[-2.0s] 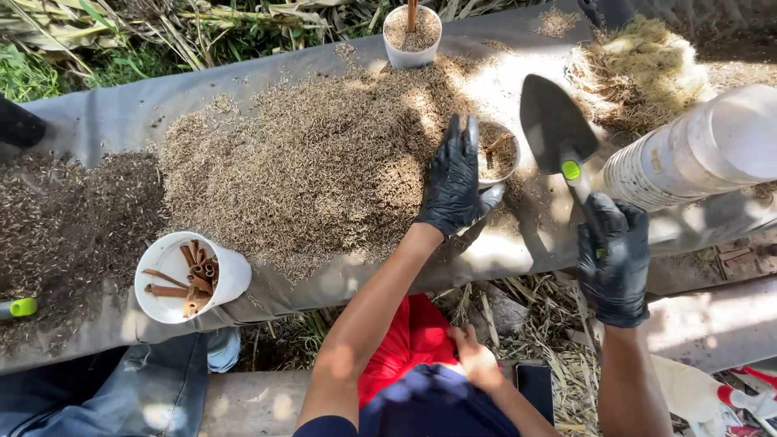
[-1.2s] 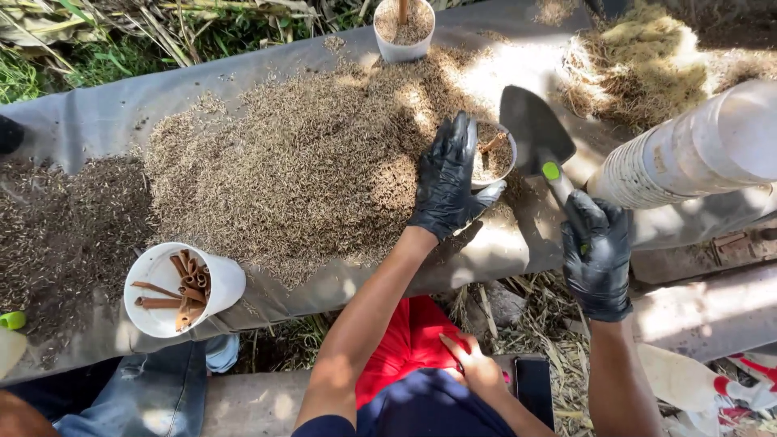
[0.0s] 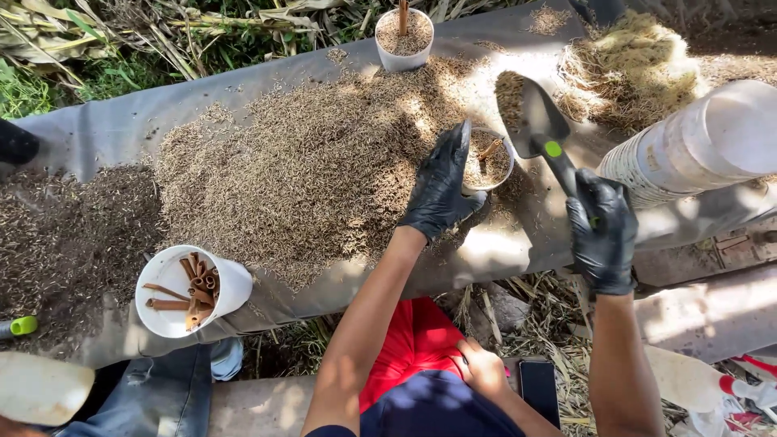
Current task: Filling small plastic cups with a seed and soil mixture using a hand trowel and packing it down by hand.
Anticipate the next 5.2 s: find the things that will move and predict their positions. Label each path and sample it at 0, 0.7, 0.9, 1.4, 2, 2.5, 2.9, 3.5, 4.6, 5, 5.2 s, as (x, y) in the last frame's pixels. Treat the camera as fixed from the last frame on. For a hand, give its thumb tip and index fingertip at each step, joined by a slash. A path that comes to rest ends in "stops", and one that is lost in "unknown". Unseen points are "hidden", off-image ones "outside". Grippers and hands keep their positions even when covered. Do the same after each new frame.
hand trowel with green-accented handle: (549, 142) (564, 176) (562, 171) (579, 166) (541, 184) (564, 158) (553, 164) (540, 177) stops
left hand: (487, 197)/(469, 128) (498, 185)/(468, 121) (486, 197)/(465, 120) (487, 178)/(460, 121) (496, 198)/(486, 123) (488, 193)/(470, 132) (484, 196)/(471, 138) (490, 207)/(480, 143) (495, 205)/(482, 154) (501, 214)/(490, 162) (498, 214)/(492, 162)
right hand: (572, 201)/(584, 180) (609, 235)/(619, 208) (609, 232)/(628, 213) (610, 232)/(627, 209) (559, 241)/(567, 208) (590, 224)/(598, 191) (599, 230)/(600, 193) (452, 354)/(457, 343) (454, 350)/(458, 341) (455, 351)/(459, 341) (459, 346)/(462, 334)

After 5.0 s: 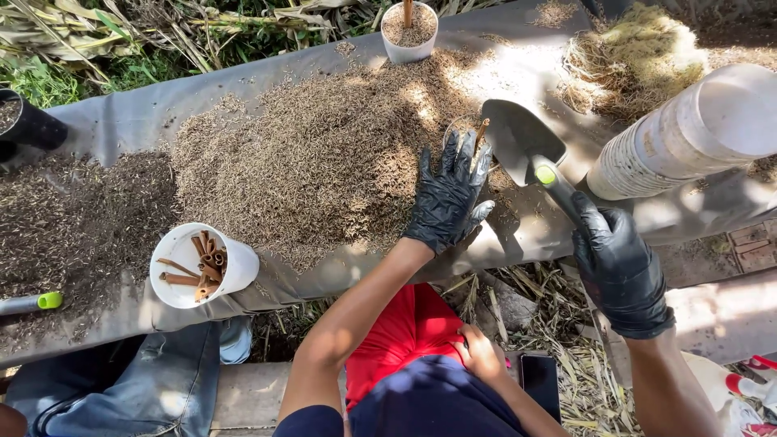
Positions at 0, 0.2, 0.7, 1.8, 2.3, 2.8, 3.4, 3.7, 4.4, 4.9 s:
hand trowel with green-accented handle: (541, 169) (541, 166) (544, 157) (552, 172) (546, 174) (551, 146) (509, 147) (566, 159) (569, 181) (563, 179)
white plastic cup with soil mix and a cinnamon stick: (474, 142) (474, 140) (481, 147) (479, 151) (474, 155) (480, 148) (448, 160) (482, 152) (483, 147) (480, 146)
left hand: (496, 201)/(486, 149) (493, 200)/(487, 148) (484, 198)/(481, 146) (478, 187)/(481, 119) (482, 178)/(471, 118) (496, 186)/(461, 119) (471, 188)/(424, 125) (498, 182)/(450, 116) (494, 178)/(463, 119) (484, 183)/(463, 118)
right hand: (454, 341)/(458, 332) (457, 336)/(461, 325) (585, 222)/(592, 192) (597, 238)/(605, 205) (588, 236)/(594, 206) (580, 200)/(593, 191) (543, 198)/(546, 166) (602, 227)/(616, 194) (619, 246)/(627, 217) (618, 244)/(621, 214)

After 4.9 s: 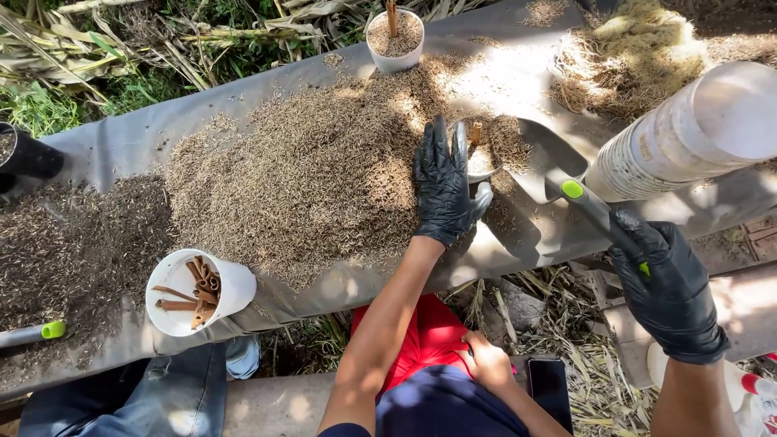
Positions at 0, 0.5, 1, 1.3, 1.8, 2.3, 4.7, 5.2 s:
left hand: (484, 188)/(458, 125) (496, 179)/(460, 120) (491, 181)/(457, 127) (494, 179)/(456, 123) (490, 188)/(454, 118) (500, 173)/(458, 118) (489, 195)/(484, 109) (492, 178)/(479, 114)
right hand: (625, 248)/(626, 218) (630, 244)/(633, 209) (632, 243)/(635, 211) (632, 241)/(632, 208) (629, 241)/(637, 214) (492, 368)/(497, 369) unknown

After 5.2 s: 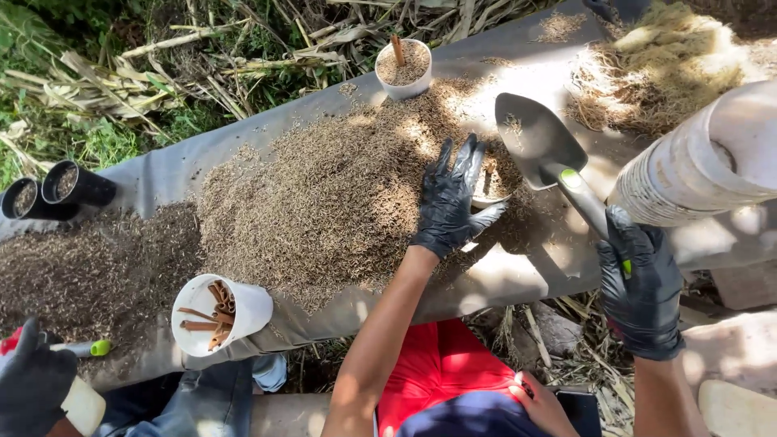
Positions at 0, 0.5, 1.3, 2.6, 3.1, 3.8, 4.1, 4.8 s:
hand trowel with green-accented handle: hidden hidden (547, 160) (448, 161) stops
left hand: (500, 206)/(483, 143) (488, 211)/(476, 156) (493, 201)/(461, 150) (496, 188)/(469, 138) (500, 212)/(489, 140) (475, 185)/(485, 144) (484, 193)/(487, 150) (501, 210)/(483, 150)

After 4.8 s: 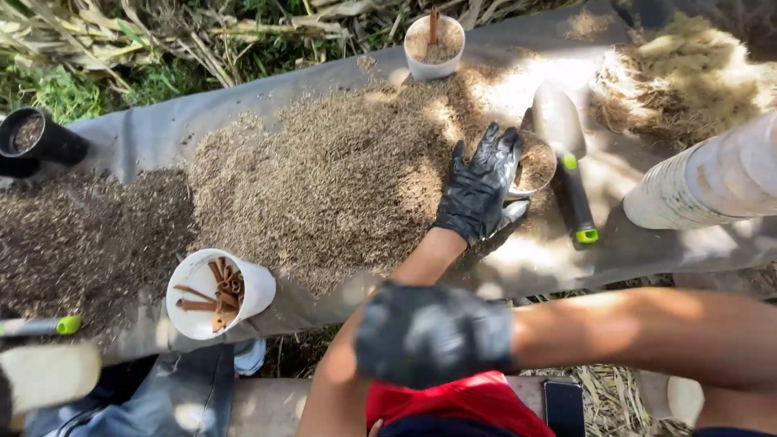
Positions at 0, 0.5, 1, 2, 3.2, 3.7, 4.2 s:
white plastic cup with soil mix and a cinnamon stick: (528, 164) (528, 166) (531, 169) (520, 175) (525, 160) (531, 176) (514, 180)
left hand: (532, 206)/(523, 143) (523, 203)/(519, 140) (516, 204)/(525, 146) (520, 202)/(512, 139) (529, 232)/(524, 178) (537, 224)/(520, 162) (480, 316)/(473, 284)

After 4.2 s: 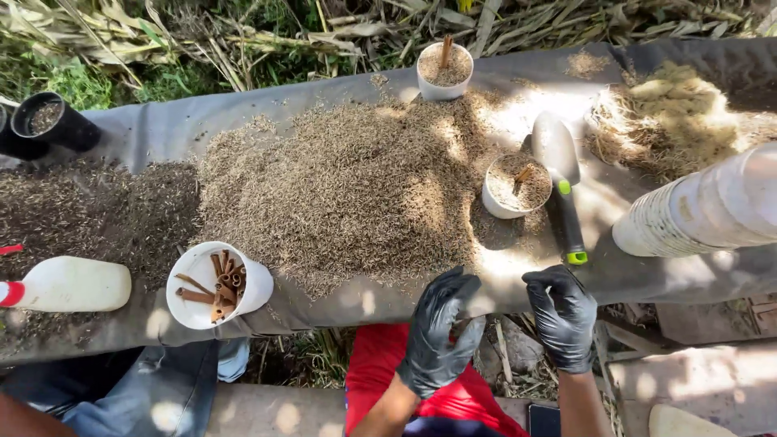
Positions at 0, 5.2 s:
left hand: (477, 312)/(472, 281) (459, 370)/(438, 318)
right hand: (532, 280)/(531, 278) (514, 248)/(526, 231)

